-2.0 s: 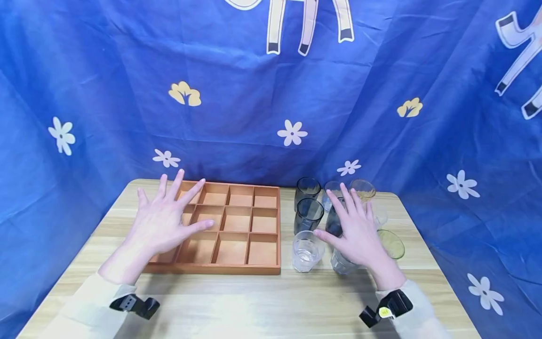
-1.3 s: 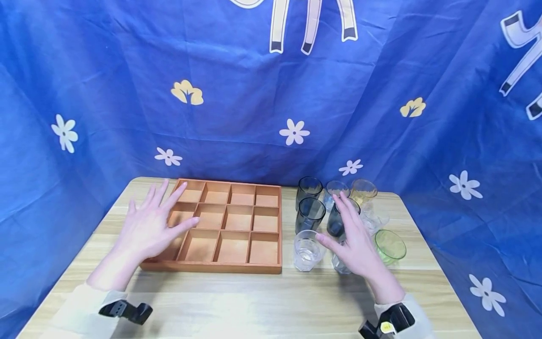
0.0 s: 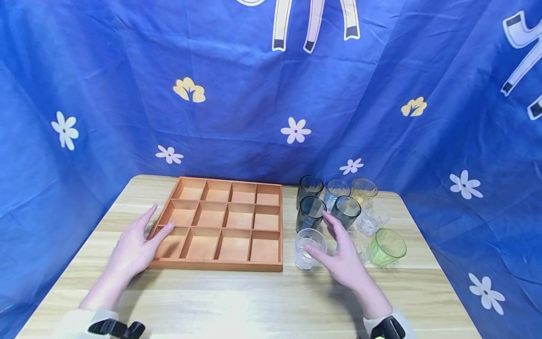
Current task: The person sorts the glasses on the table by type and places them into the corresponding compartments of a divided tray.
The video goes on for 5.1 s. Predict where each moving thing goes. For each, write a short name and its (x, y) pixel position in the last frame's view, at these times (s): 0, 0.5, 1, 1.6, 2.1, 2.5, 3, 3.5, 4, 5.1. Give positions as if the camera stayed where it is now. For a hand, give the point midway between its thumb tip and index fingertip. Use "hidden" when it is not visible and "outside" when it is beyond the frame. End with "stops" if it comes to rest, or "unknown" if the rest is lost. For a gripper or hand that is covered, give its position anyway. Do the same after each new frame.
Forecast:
clear glass tumbler: (310, 249) (310, 249) (310, 249) (310, 247) (309, 248) (308, 249) (307, 249) (306, 246) (301, 240) (288, 222)
left hand: (147, 214) (144, 217) (143, 222) (141, 225) stops
right hand: (301, 229) (298, 234) (296, 241) (295, 243) (291, 246) (289, 246) (289, 247) (287, 243) (282, 236) (269, 218)

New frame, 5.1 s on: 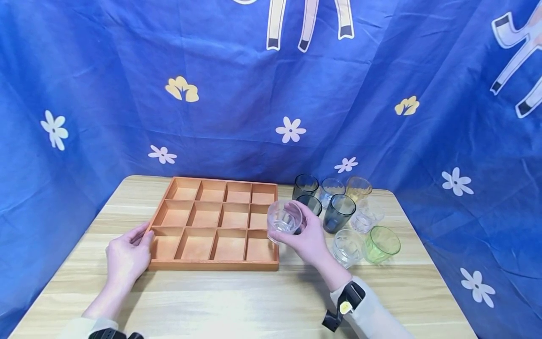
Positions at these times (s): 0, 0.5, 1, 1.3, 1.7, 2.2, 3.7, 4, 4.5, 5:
clear glass tumbler: (285, 221) (279, 215) (273, 208) (269, 203) (264, 197) (259, 190) (236, 176) (229, 175) (220, 176) (216, 178)
right hand: (265, 218) (259, 211) (253, 204) (249, 199) (246, 193) (241, 184) (218, 169) (211, 170) (202, 170) (198, 172)

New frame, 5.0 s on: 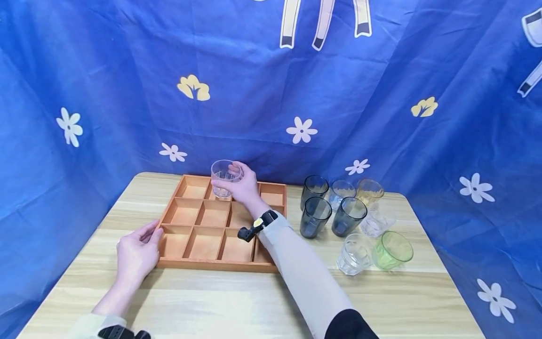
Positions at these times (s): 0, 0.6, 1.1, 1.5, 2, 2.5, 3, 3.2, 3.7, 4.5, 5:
clear glass tumbler: (225, 178) (221, 181) (220, 184) stops
right hand: (207, 171) (202, 173) (201, 179) (201, 182) (202, 181) (210, 179) (216, 179) (219, 180) (231, 177) (268, 174) (297, 181)

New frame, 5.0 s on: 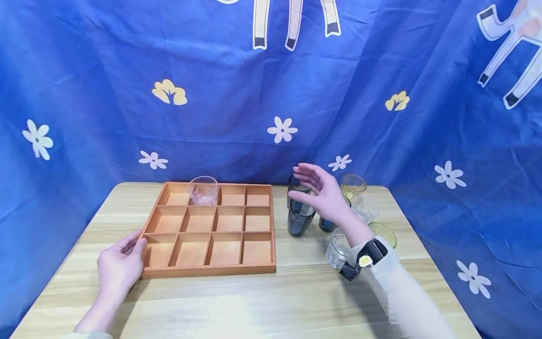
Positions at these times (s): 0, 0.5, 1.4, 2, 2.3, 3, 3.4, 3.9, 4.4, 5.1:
right hand: (280, 180) (305, 188) (328, 212) (331, 225) (329, 231) (330, 240) (328, 242) stops

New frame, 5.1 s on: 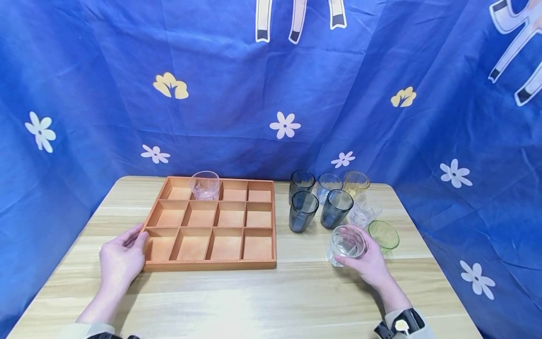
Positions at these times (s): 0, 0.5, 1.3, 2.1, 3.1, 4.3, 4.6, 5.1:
clear glass tumbler: (346, 246) (344, 247) (343, 245) (325, 226) (299, 197) (254, 175) (248, 172) (241, 173)
right hand: (327, 243) (326, 243) (324, 242) (305, 223) (278, 194) (235, 167) (228, 164) (221, 167)

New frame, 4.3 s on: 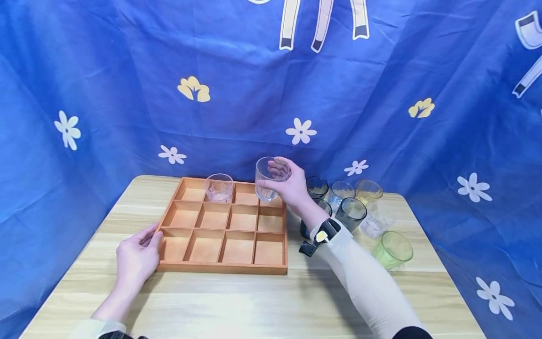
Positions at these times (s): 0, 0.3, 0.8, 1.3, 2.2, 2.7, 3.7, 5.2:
clear glass tumbler: (270, 179) (264, 176) (256, 176) (249, 180) (247, 187) stops
right hand: (251, 170) (244, 167) (236, 169) (229, 173) (227, 182) (227, 186) (236, 176) (287, 173)

